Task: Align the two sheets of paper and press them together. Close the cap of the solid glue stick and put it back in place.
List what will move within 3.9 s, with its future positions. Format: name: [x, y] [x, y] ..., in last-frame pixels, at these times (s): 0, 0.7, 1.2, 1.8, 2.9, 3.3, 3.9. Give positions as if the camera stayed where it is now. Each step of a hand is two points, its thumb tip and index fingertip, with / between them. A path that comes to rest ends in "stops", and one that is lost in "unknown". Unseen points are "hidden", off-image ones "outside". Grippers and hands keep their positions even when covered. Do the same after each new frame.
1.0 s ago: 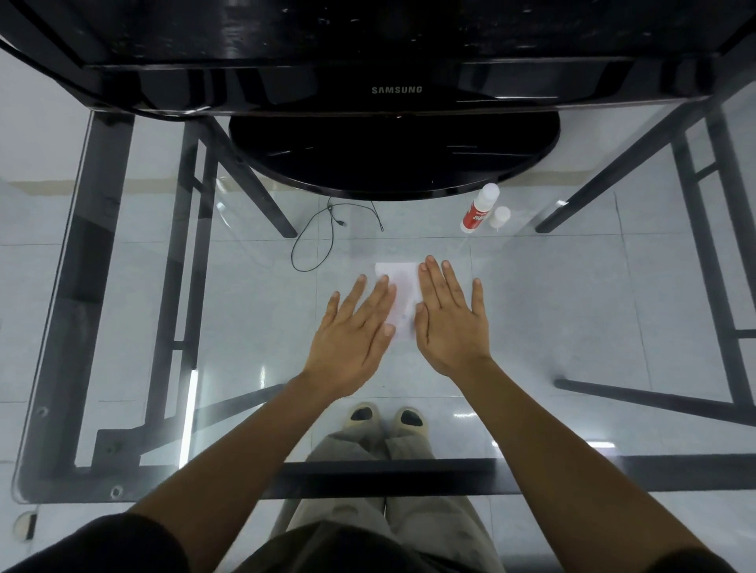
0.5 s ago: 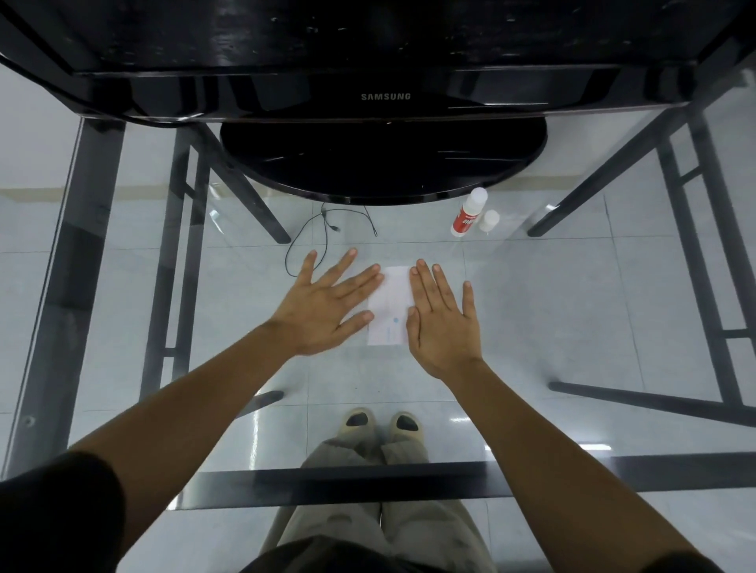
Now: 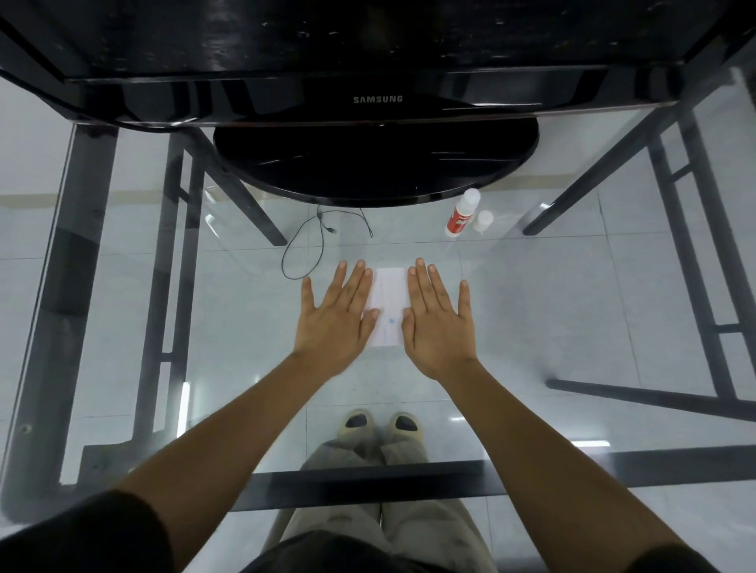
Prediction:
red and white glue stick: [463, 213] [463, 213] [463, 212] [443, 181] outside outside outside
left hand: [371, 308]/[363, 268] [370, 292]/[354, 250] [468, 228]/[446, 194] [448, 193]/[445, 187] outside/[396, 40] outside/[392, 19] outside
right hand: [406, 307]/[417, 266] [429, 299]/[444, 262] [475, 304]/[493, 271] [496, 259]/[509, 231] outside outside outside

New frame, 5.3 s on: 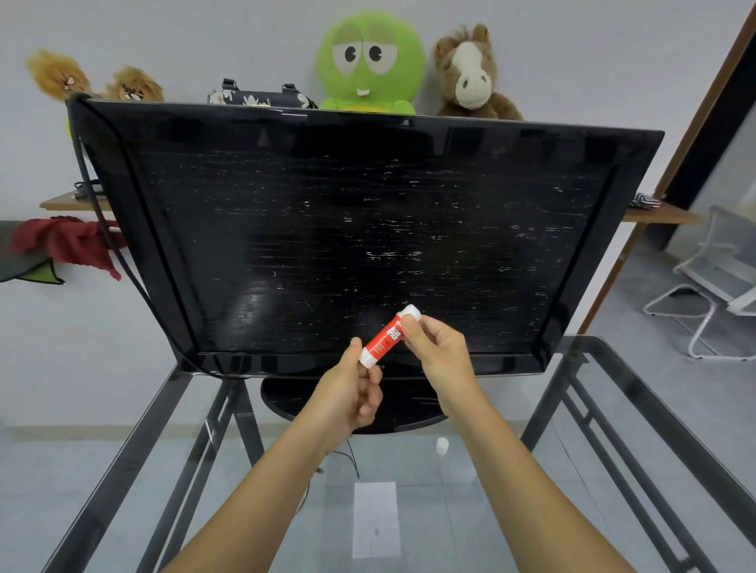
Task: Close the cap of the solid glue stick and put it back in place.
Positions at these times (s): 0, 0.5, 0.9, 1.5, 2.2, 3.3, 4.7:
red and white glue stick: [389, 337] [390, 341] [394, 344] [393, 351] [392, 368] [387, 378] [418, 431]
small white glue stick cap: [442, 445] [442, 445] [442, 445] [442, 445] hidden [414, 352] [423, 419]
left hand: [363, 339]/[381, 372] [366, 345]/[382, 382] [372, 356]/[381, 363] [391, 374]/[379, 347] [385, 388]/[379, 371] [382, 397]/[374, 377] [359, 448]/[350, 425]
right hand: [403, 318]/[389, 325] [404, 320]/[390, 326] [407, 326]/[394, 337] [406, 336]/[395, 344] [446, 450]/[447, 424] [420, 359]/[416, 346] [413, 434]/[415, 435]

